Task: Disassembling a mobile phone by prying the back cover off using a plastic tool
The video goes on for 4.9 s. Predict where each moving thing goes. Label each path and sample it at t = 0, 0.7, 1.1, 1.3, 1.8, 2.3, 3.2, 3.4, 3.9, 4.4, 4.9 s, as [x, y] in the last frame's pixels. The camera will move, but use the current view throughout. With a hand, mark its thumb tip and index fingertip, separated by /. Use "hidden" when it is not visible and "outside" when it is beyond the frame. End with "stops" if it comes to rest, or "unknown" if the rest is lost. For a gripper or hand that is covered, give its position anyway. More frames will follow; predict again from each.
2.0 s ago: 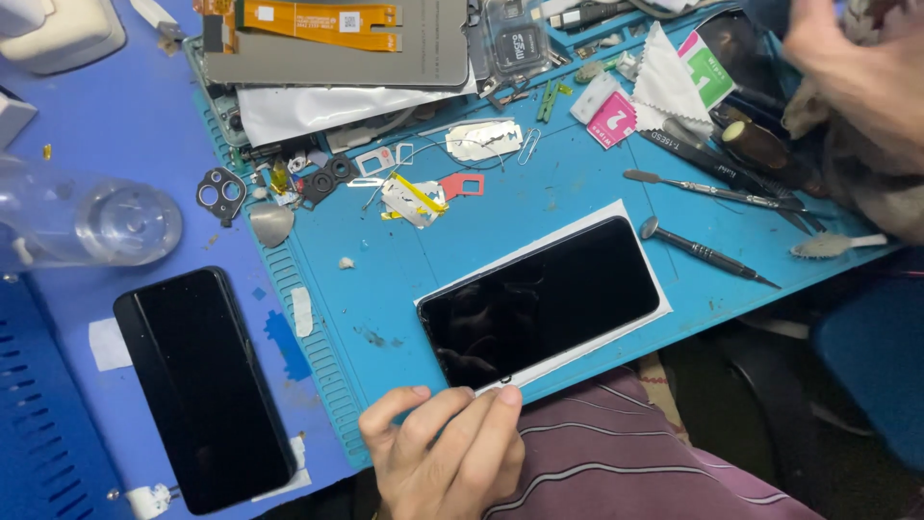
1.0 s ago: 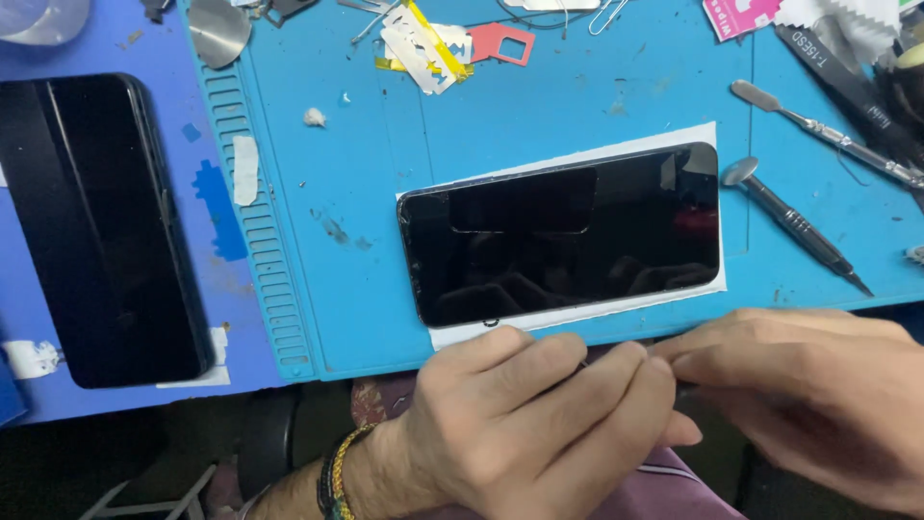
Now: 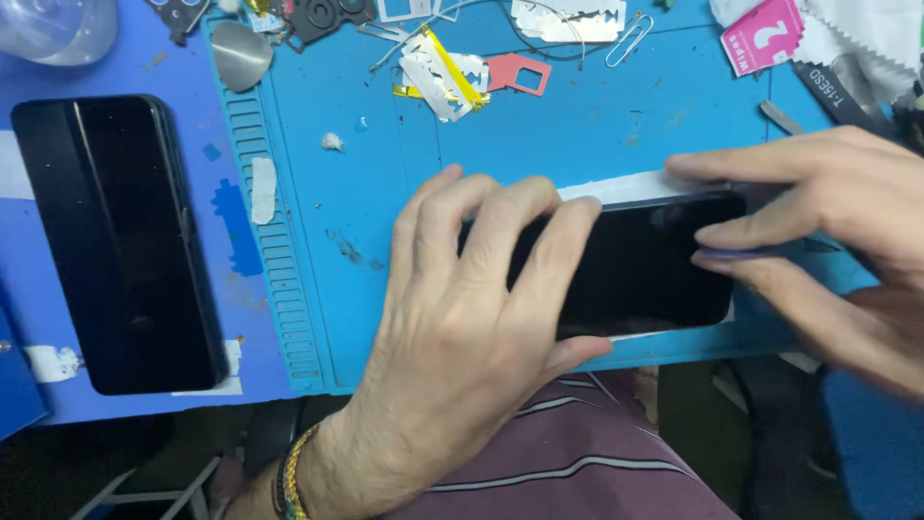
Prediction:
blue-edged phone with cracked screen: [585, 272] [490, 191] [410, 210] [402, 205] [388, 237] [387, 235] [389, 246] [389, 250] [392, 249] [393, 256] [383, 262]
thin blue plastic pry tool: [733, 253] [737, 344] [740, 299] [727, 271] [724, 273] [694, 256] [695, 280] [693, 285] [692, 278] [682, 278] [686, 290]
left hand: [609, 360]/[577, 204] [600, 318]/[564, 236] [464, 236]/[377, 136] [461, 235]/[380, 144] [487, 251]/[432, 192] [482, 245]/[395, 181] [501, 246]/[415, 194] [499, 248]/[424, 199] [501, 251]/[423, 197] [511, 260]/[480, 211] [492, 264]/[433, 215]
right hand: [702, 258]/[707, 247] [645, 318]/[703, 335] [744, 285]/[699, 265] [702, 281]/[681, 268] [667, 250]/[718, 251] [645, 239]/[663, 234] [626, 242]/[651, 239] [622, 251]/[644, 235] [633, 238]/[638, 242] [618, 234]/[633, 233] [626, 253]/[641, 249]

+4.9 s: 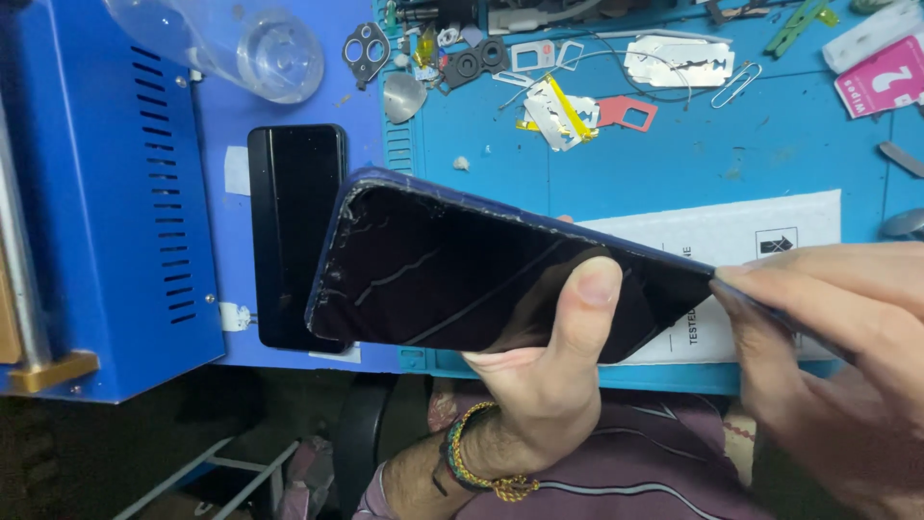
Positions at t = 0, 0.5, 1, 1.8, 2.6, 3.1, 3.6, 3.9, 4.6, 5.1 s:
thin blue plastic pry tool: [785, 318] [782, 333] [778, 334] [758, 311] [777, 313] [796, 323] [784, 328] [792, 326] [766, 321] [752, 313]
left hand: [599, 272]/[550, 229] [600, 283]/[501, 225] [602, 281]/[523, 231] [596, 258]/[535, 202] [609, 256]/[553, 209] [609, 261]/[550, 213] [611, 264]/[552, 214] [606, 263]/[549, 215] [615, 267]/[564, 223] [631, 275]/[612, 249]
right hand: [724, 279]/[740, 275] [721, 277]/[739, 290] [725, 280]/[730, 285] [705, 245]/[709, 258] [721, 246]/[731, 261] [740, 267]/[750, 273] [731, 276]/[740, 272] [734, 278]/[747, 279] [709, 270]/[724, 269] [699, 252]/[714, 266]

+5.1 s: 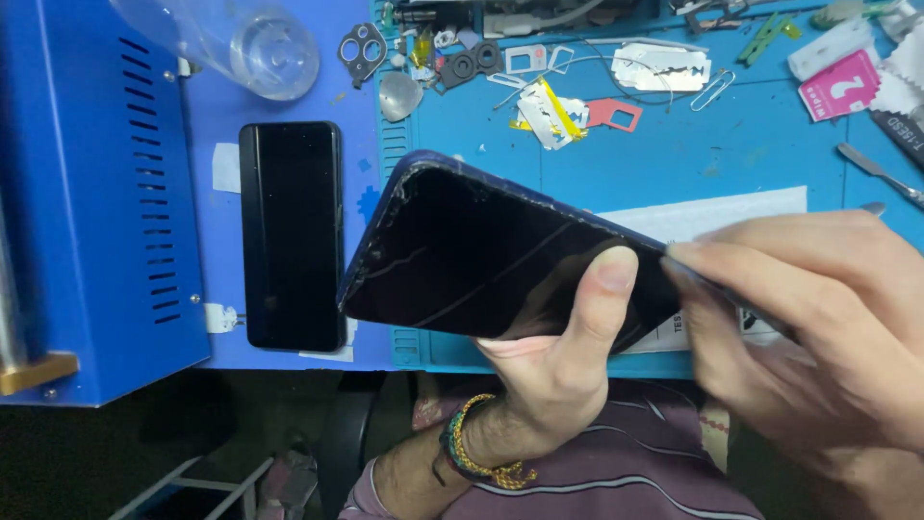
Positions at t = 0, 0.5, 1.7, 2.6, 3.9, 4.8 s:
blue-edged phone with cracked screen: [505, 256] [512, 261] [501, 262] [517, 299] stops
thin blue plastic pry tool: [729, 295] [751, 296] [717, 294] [711, 313] [730, 301] [711, 305]
left hand: [619, 262]/[600, 239] [625, 258]/[611, 239] [623, 271]/[632, 251] [558, 282]/[486, 260] [554, 277]/[491, 265] [551, 277]/[491, 268]
right hand: [679, 241]/[694, 252] [697, 250]/[714, 259] [659, 237]/[671, 236] [656, 266]/[663, 258] [680, 252]/[691, 266] [674, 251]/[668, 257]

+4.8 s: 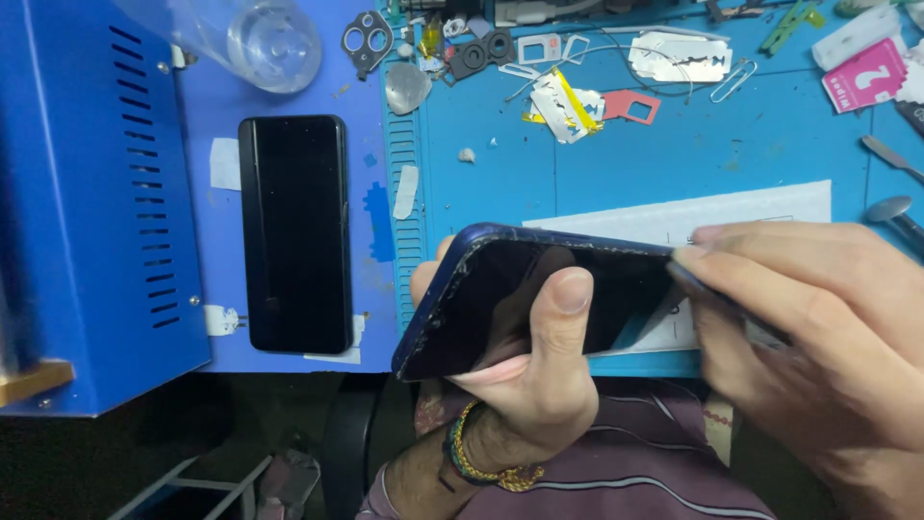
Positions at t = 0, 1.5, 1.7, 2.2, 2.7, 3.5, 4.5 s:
thin blue plastic pry tool: [733, 306] [741, 299] [720, 296] [708, 294] [733, 292] [726, 306] [694, 308]
left hand: [568, 278]/[503, 269] [570, 261]/[510, 247] [560, 258]/[481, 241] [568, 268]/[499, 250] [575, 265]/[512, 247] [576, 260]/[525, 258] [585, 272]/[534, 274]
right hand: [693, 250]/[688, 256] [699, 242]/[697, 255] [697, 248]/[680, 246] [677, 236]/[674, 246] [694, 239]/[695, 247] [694, 260]/[691, 262] [661, 252]/[651, 258]

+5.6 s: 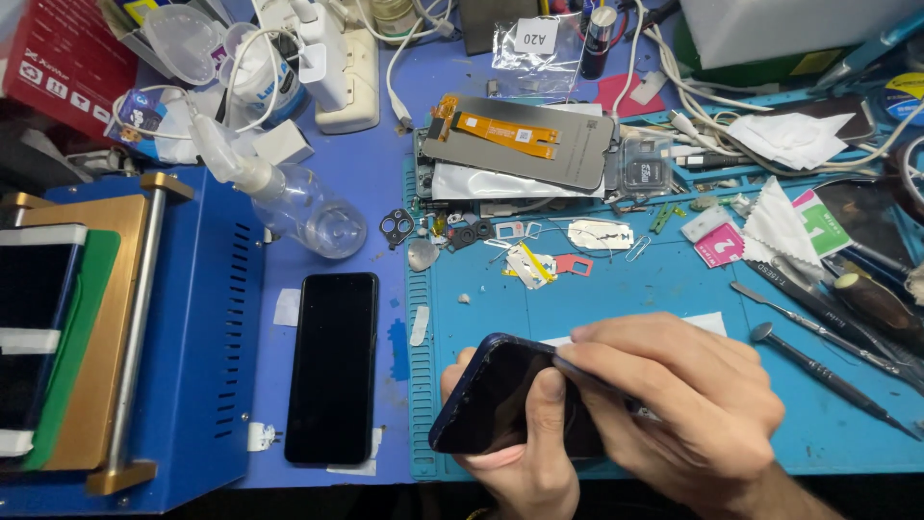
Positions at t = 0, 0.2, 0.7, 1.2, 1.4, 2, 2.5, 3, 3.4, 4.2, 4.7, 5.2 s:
blue-edged phone with cracked screen: [517, 397] [517, 400] [516, 399] [507, 385] [520, 392] [525, 391] [522, 388] [525, 388] [530, 392] [538, 396] stops
thin blue plastic pry tool: [601, 384] [604, 390] [638, 396] [637, 397] [641, 404] [660, 404] [627, 395] [637, 396] [641, 399] [641, 402] [639, 402] [650, 403]
left hand: [549, 377]/[514, 376] [546, 383]/[516, 387] [542, 386]/[502, 392] [442, 393]/[447, 367] [494, 385]/[462, 335] [498, 368]/[462, 365] [502, 370]/[470, 364] [509, 366]/[477, 363] [512, 372]/[480, 369] [519, 375]/[483, 373] stops
right hand: [570, 354]/[572, 353] [579, 360]/[580, 359] [609, 362]/[614, 367] [602, 367]/[603, 364] [615, 385]/[611, 371] [630, 384]/[627, 374] [604, 367]/[594, 359] [607, 354]/[601, 361] [610, 368]/[605, 365] [604, 364]/[606, 361] [605, 367]/[600, 364] [618, 373]/[614, 373]

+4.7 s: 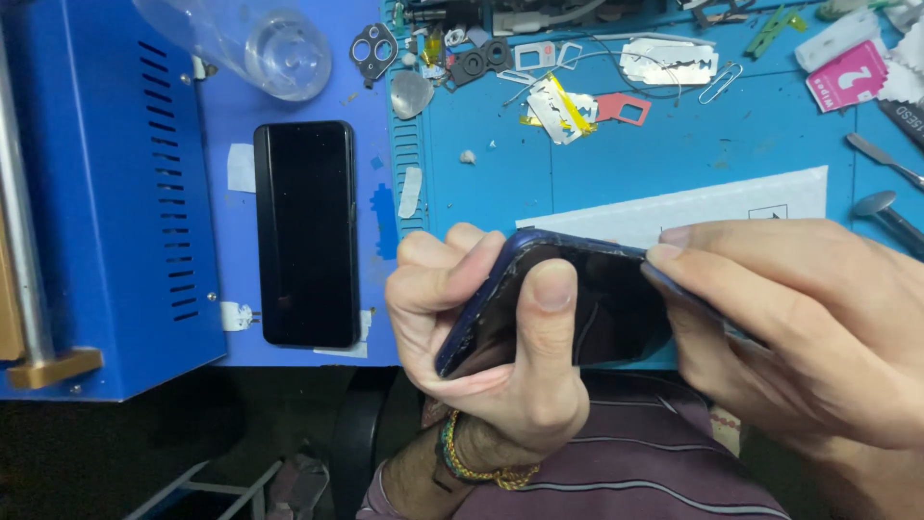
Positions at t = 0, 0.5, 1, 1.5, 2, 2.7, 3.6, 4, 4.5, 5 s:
thin blue plastic pry tool: [705, 303] [717, 305] [727, 288] [735, 297] [722, 296] [714, 295] [723, 289] [729, 285] [726, 299] [715, 299]
right hand: [659, 255]/[655, 252] [674, 263]/[671, 264] [673, 249]/[687, 254] [685, 253]/[692, 263] [680, 248]/[683, 261] [664, 244]/[668, 252] [676, 255]/[680, 254] [674, 267]/[691, 254] [679, 254]/[691, 259] [669, 253]/[673, 259]

